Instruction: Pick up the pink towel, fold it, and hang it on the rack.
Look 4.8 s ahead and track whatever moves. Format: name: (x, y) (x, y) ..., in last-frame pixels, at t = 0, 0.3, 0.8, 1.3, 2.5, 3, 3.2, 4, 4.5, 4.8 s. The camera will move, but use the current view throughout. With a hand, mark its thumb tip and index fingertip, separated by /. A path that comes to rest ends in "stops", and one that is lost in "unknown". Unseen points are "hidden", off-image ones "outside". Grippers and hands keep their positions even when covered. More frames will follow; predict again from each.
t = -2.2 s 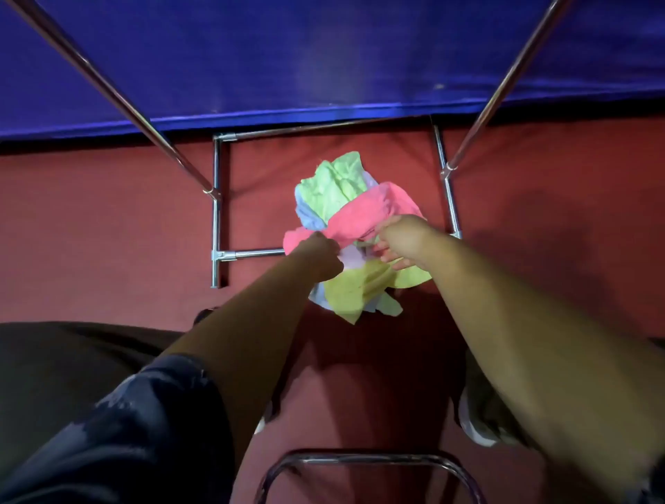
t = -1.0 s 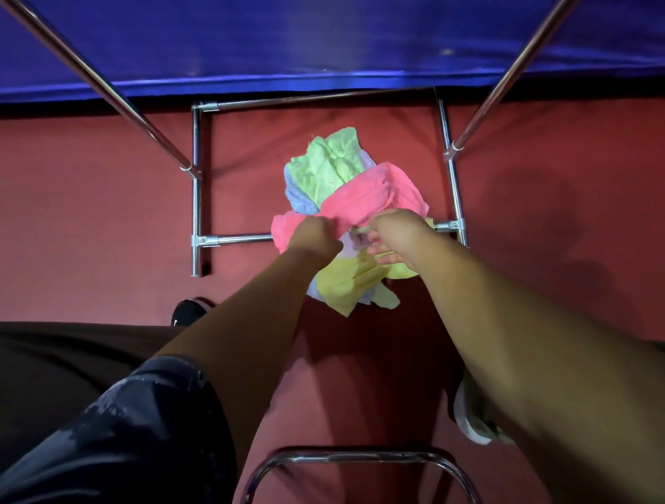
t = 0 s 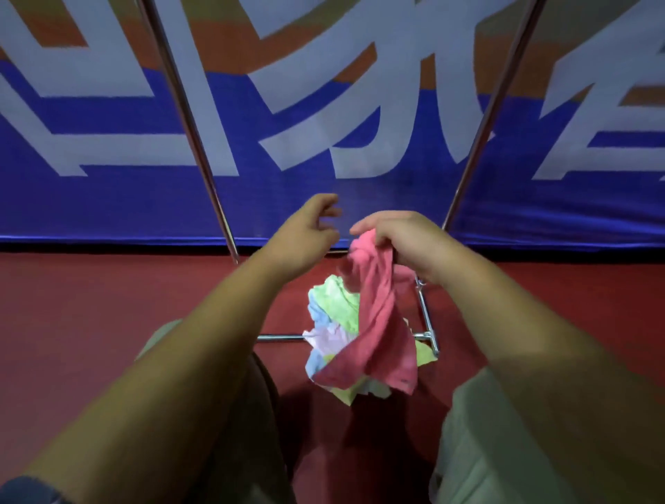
pink towel: (376, 317) (358, 326) (357, 312) (357, 299) (356, 317) (386, 295) (371, 318) (359, 320) stops
left hand: (333, 236)/(337, 203) (353, 290)/(361, 276) (343, 265)/(340, 269) (323, 253)/(314, 249) (349, 263)/(346, 246) (291, 288)/(298, 280) (296, 267)/(306, 265) (346, 243)/(356, 226) (348, 250)/(352, 228) (354, 244)/(357, 229)
right hand: (380, 247)/(349, 234) (378, 266)/(352, 261) (387, 248)/(390, 259) (387, 232)/(380, 233) (378, 226)/(380, 238) (436, 200)/(432, 208) (379, 237)/(380, 241) (355, 252)/(356, 264) (359, 241)/(357, 249) (362, 235)/(357, 246)

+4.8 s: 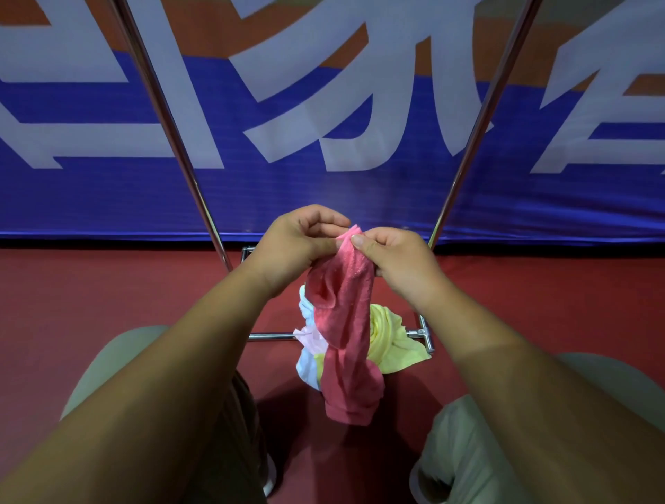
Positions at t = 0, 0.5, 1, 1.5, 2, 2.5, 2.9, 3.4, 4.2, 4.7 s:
pink towel: (347, 324) (343, 325) (344, 330) (354, 323) (363, 250) (336, 85) (332, 78) (332, 82) (363, 176) (367, 191)
left hand: (342, 246)/(345, 229) (338, 235)/(348, 224) (344, 234)/(349, 232) (325, 199)/(330, 193) (277, 37)/(284, 47) outside unknown
right hand: (350, 235)/(345, 247) (344, 236)/(349, 263) (340, 234)/(338, 259) (358, 274)/(355, 238) (445, 84)/(425, 98) outside outside outside outside outside

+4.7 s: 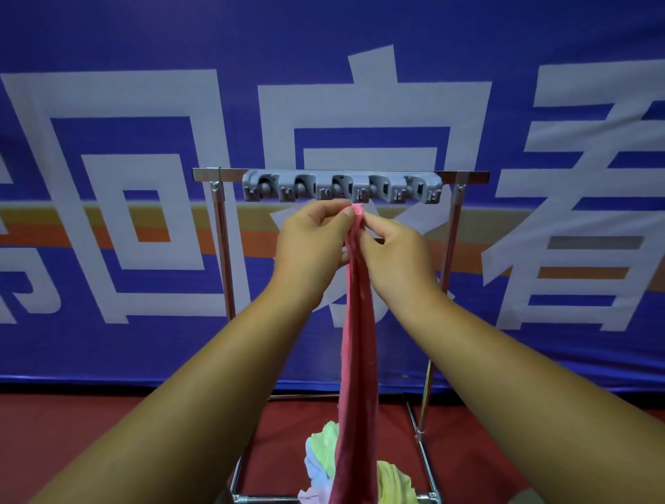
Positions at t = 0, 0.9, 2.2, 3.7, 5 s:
pink towel: (359, 358) (343, 348) (373, 338) (346, 403) (351, 420)
left hand: (350, 212)/(354, 208) (321, 212)/(329, 208) (367, 343)/(369, 323) (327, 352)/(339, 379) (350, 387)/(356, 375)
right hand: (358, 220)/(346, 210) (350, 220)/(348, 217) (373, 204)/(370, 202) (350, 370)/(344, 365) (355, 370)/(345, 370)

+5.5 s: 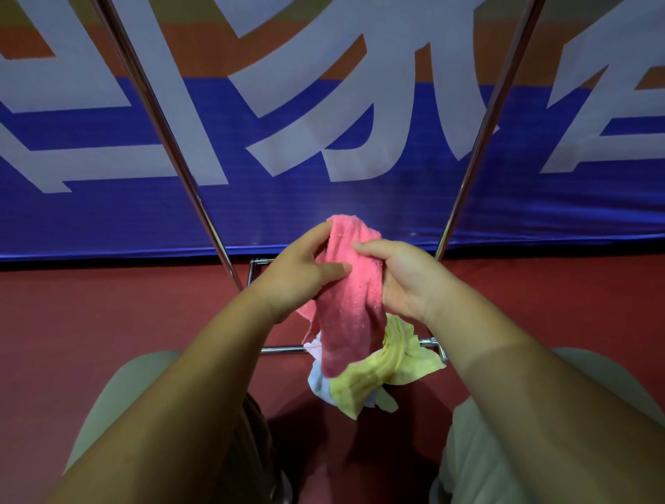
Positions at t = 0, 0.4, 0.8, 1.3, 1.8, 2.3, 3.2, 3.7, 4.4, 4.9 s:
pink towel: (350, 291) (349, 290) (360, 276) (364, 250) (371, 256) (364, 253) (377, 268) (376, 259) (379, 255) (373, 199)
left hand: (349, 266)/(352, 228) (353, 267)/(339, 240) (351, 268)/(358, 276) (355, 269)/(336, 260) (363, 283)/(369, 273) (351, 267)/(349, 255) (371, 318)/(376, 304) (380, 313)/(373, 289) (345, 317)/(327, 298) (372, 249)/(365, 221)
right hand: (355, 252)/(337, 251) (357, 243)/(352, 228) (368, 229)/(369, 216) (372, 222)/(390, 188) (379, 219)/(396, 186) (383, 220)/(407, 190) (382, 222)/(403, 194) (388, 221)/(399, 197) (396, 222)/(409, 193) (392, 188)/(387, 167)

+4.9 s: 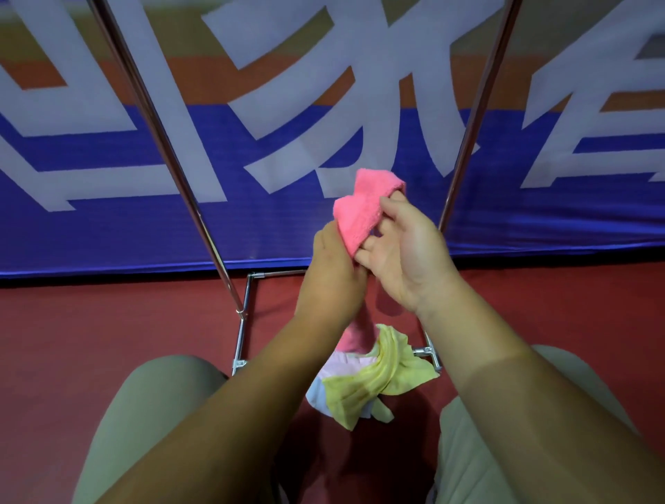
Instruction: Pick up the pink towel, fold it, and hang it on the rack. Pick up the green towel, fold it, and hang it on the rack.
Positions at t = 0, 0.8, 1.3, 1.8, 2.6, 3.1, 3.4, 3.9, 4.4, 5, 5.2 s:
pink towel: (362, 213) (264, 134) (140, 30) outside (120, 51) (136, 46) (136, 55) (157, 68) (197, 144) stops
left hand: (362, 258)/(355, 233) (223, 10)/outside (24, 1)/outside outside outside (159, 116)/(160, 112) (165, 131)/(157, 122) (206, 201)/(193, 198) (272, 284)/(269, 299) (327, 366)/(324, 360) (352, 363)/(351, 356)
right hand: (378, 203)/(373, 184) (319, 118)/(312, 126) outside outside outside (217, 118)/(228, 117) (204, 142)/(219, 140) (228, 212)/(235, 201) (304, 276)/(307, 286) (367, 350)/(367, 357) (371, 352)/(371, 356)

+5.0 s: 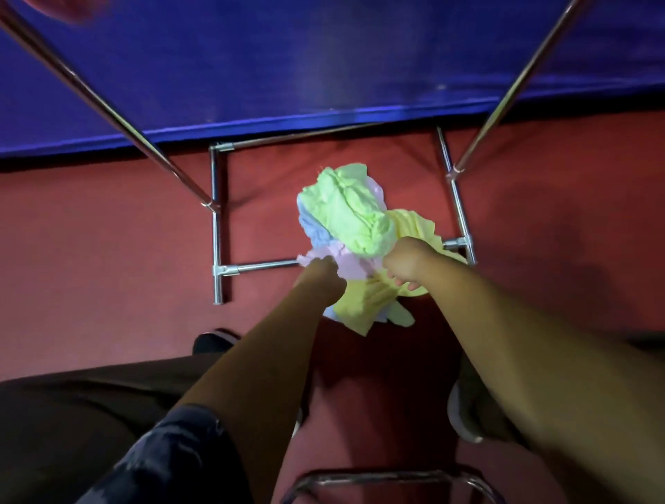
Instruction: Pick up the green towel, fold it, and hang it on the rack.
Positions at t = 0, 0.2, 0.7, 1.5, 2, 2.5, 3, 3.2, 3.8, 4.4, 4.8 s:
light green towel: (348, 208) (348, 208) (351, 204) (355, 256) (382, 305) (352, 272) (379, 251) (405, 296) (395, 233) (353, 257) (346, 300)
left hand: (334, 283)/(329, 271) (367, 276)/(365, 265) (368, 247)/(363, 242) (328, 125)/(311, 127) (346, 183)/(322, 178) (344, 218)/(357, 215) (254, 276)/(252, 275) (312, 254)/(303, 184) (281, 216)/(255, 217) (263, 213)/(286, 195) (286, 160)/(278, 128)
right hand: (390, 263)/(389, 271) (395, 264)/(393, 268) (398, 263)/(395, 266) (377, 114)/(384, 104) (403, 186)/(402, 170) (370, 194)/(372, 187) (498, 151)/(569, 152) (430, 142)/(433, 168) (473, 133)/(436, 124) (429, 165)/(402, 177) (347, 257)/(348, 254)

